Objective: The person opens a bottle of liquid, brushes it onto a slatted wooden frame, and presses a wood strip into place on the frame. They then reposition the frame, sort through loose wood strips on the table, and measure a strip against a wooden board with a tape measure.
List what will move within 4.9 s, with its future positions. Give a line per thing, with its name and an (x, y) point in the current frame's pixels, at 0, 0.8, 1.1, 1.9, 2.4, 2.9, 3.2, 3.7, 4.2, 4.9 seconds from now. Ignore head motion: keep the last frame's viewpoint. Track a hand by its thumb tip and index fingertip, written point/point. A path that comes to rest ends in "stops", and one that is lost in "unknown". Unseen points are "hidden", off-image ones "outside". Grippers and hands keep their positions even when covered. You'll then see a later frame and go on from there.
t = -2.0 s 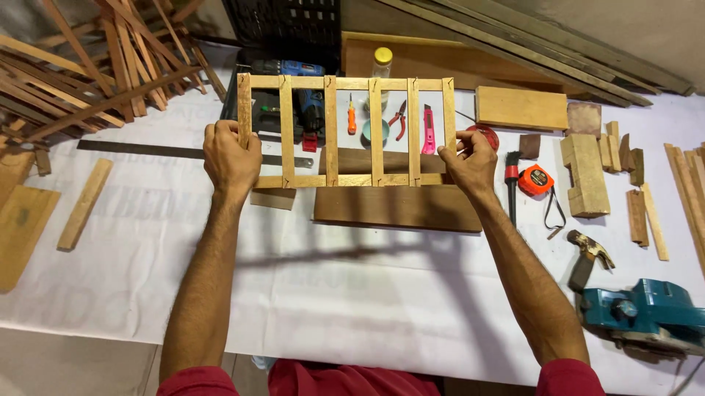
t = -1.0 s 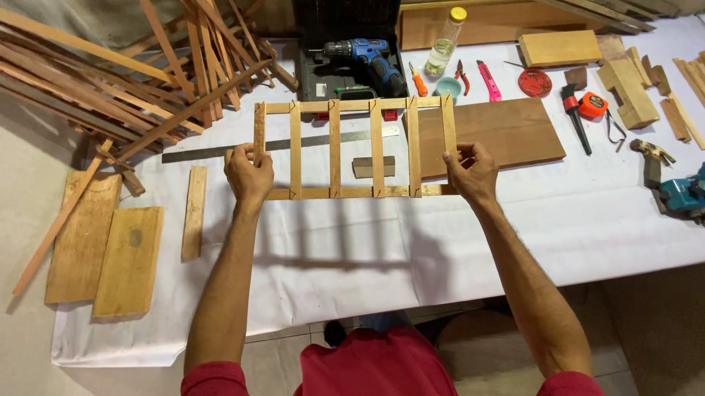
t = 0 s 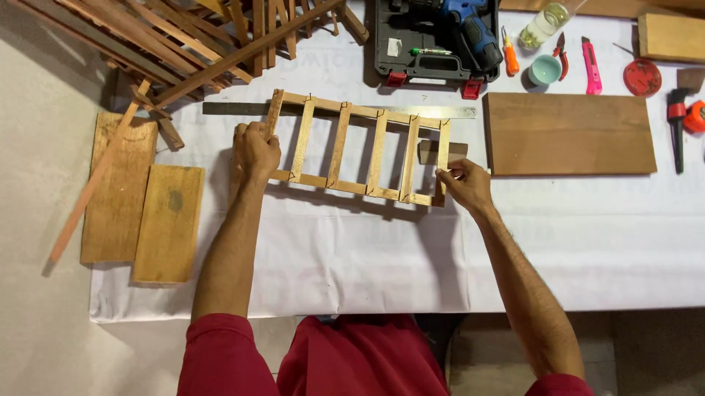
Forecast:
slatted wooden frame: (358, 150) (333, 159) (339, 161) (325, 152) (312, 178) (303, 178) stops
folded piece of brown sandpaper: (443, 153) (443, 153) (443, 153) (443, 153) (443, 153) (443, 153) (443, 153) (432, 158) (441, 167) (383, 154)
left hand: (275, 138)/(265, 130) (293, 171)/(275, 158) (326, 188)/(303, 176) (280, 153)/(273, 143) (275, 170)/(269, 161) (265, 165)/(263, 156) (285, 157)/(280, 143) (415, 148)/(413, 132) (453, 156)/(446, 151) (389, 150)/(385, 140)
right hand: (439, 171)/(448, 167) (360, 126)/(370, 107) (353, 125)/(361, 112) (356, 138)/(363, 129) (343, 180)/(356, 175) (333, 180)/(349, 174) (345, 175)/(353, 170) (452, 159)/(457, 134) (473, 165)/(480, 163) (428, 154)/(434, 140)

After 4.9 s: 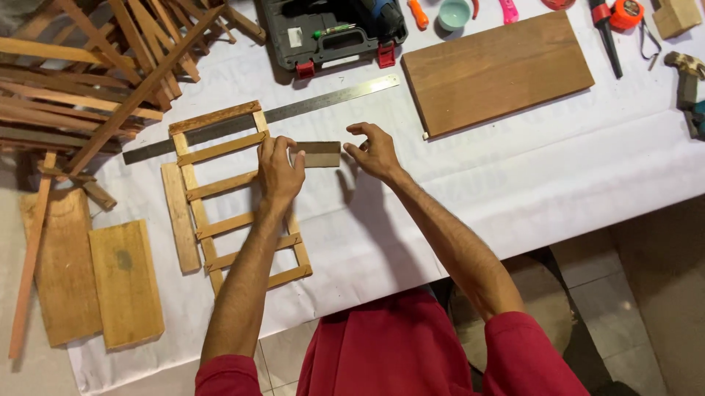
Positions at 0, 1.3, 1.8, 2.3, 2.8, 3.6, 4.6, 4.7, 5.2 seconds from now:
wide dark brown wooden board: (497, 74) (484, 85) (483, 105) (492, 107) (473, 125) stops
left hand: (303, 153)/(294, 146) (459, 97)/(430, 95) (467, 110)/(436, 107) (535, 82)/(532, 51) (682, 63)/(702, 27) outside outside outside outside
right hand: (345, 145)/(349, 129) (581, 64)/(593, 53) (592, 85)/(603, 76) (619, 100)/(639, 80) outside outside outside outside outside

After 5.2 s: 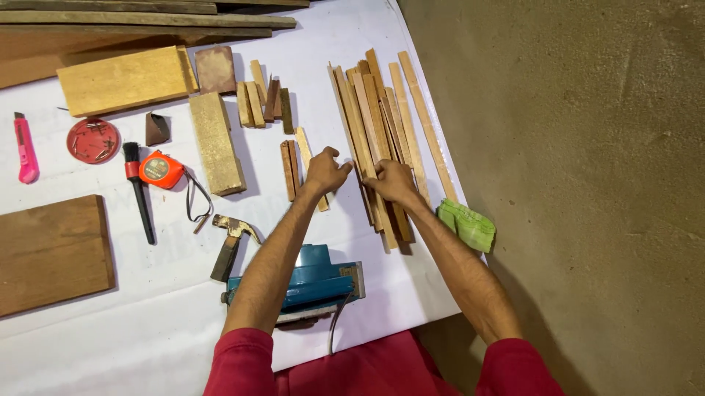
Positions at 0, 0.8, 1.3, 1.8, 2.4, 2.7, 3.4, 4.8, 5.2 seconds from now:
long thin wood strip: (362, 156) (342, 115) (308, 119) (322, 123) (347, 158) (342, 160) (344, 180) stops
short light wood strip: hidden hidden hidden hidden (363, 109) (363, 109) (339, 131) (335, 121) (338, 117)
long thin wood strip: hidden hidden hidden hidden hidden hidden hidden (387, 140) (335, 116)
left hand: (352, 163)/(334, 155) (330, 110)/(349, 103) (312, 117)/(307, 117) (319, 118)/(326, 116) (351, 148)/(328, 137) (350, 150)/(326, 135) (351, 153)/(328, 132) (370, 141)/(367, 125) (342, 136)/(357, 128)
right hand: (365, 182)/(375, 175) (358, 162)/(347, 155) (338, 167)/(324, 162) (353, 156)/(333, 160) (354, 167)/(356, 163) (357, 166)/(371, 156) (371, 159)/(373, 158) (403, 179)/(399, 174) (390, 175)/(385, 172)

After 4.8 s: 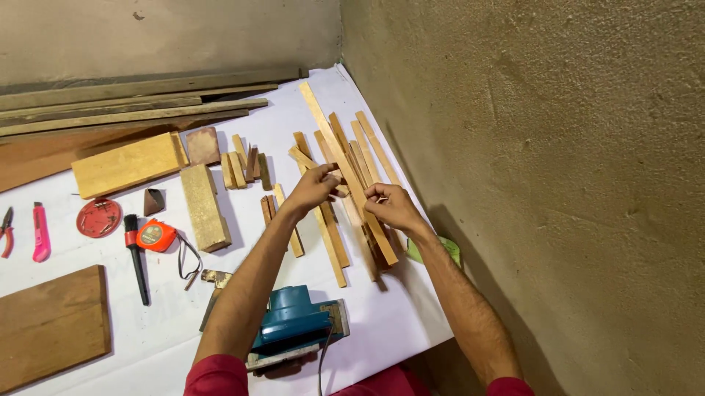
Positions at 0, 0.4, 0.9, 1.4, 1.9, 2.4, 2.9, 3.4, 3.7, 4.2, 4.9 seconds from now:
long thin wood strip: (348, 174) (296, 155) (268, 213) (158, 241) (152, 242) (96, 280) outside outside outside outside outside
left hand: (336, 178)/(335, 165) (303, 174)/(316, 166) (195, 220)/(188, 200) (219, 284)/(216, 251) (94, 289)/(66, 257) (22, 334)/outside outside outside outside outside outside
right hand: (367, 205)/(364, 202) (350, 201)/(346, 200) (306, 227)/(304, 221) (232, 254)/(233, 244) (193, 274)/(199, 260) (141, 321)/(141, 295) (15, 361)/(17, 336) outside outside outside outside

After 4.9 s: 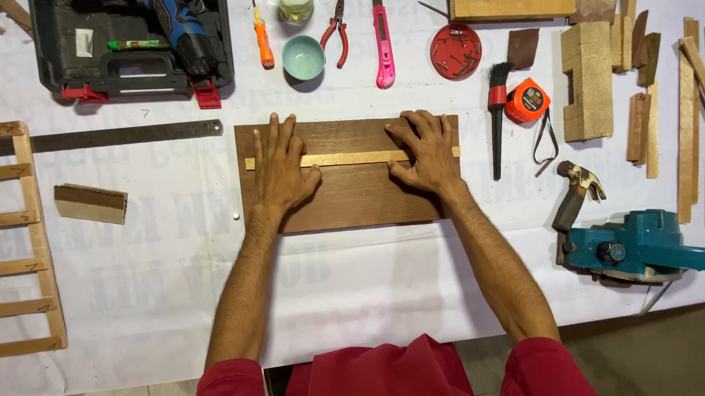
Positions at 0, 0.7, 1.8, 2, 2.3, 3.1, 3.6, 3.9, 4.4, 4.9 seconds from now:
long thin wood strip: (352, 157) (356, 168) (359, 194) stops
orange tape measure: (528, 101) (528, 101) (528, 101) (524, 139) (525, 138) (541, 151) (441, 184) (399, 194) (403, 178) (418, 183)
left hand: (314, 165)/(301, 153) (319, 175)/(307, 171) (463, 202)/(465, 183) (524, 181)/(530, 157) (539, 166)/(573, 124) (557, 182)/(576, 136) (425, 230)/(418, 198) (304, 219)/(297, 214) (256, 192)/(249, 189) (254, 189)/(247, 186)
right hand: (392, 166)/(390, 129) (394, 174)/(398, 164) (513, 221)/(523, 213) (559, 188)/(573, 177) (553, 168)/(582, 141) (560, 182)/(585, 143) (437, 252)/(445, 212) (391, 253)/(373, 220) (390, 209)/(382, 183) (399, 200)/(401, 180)

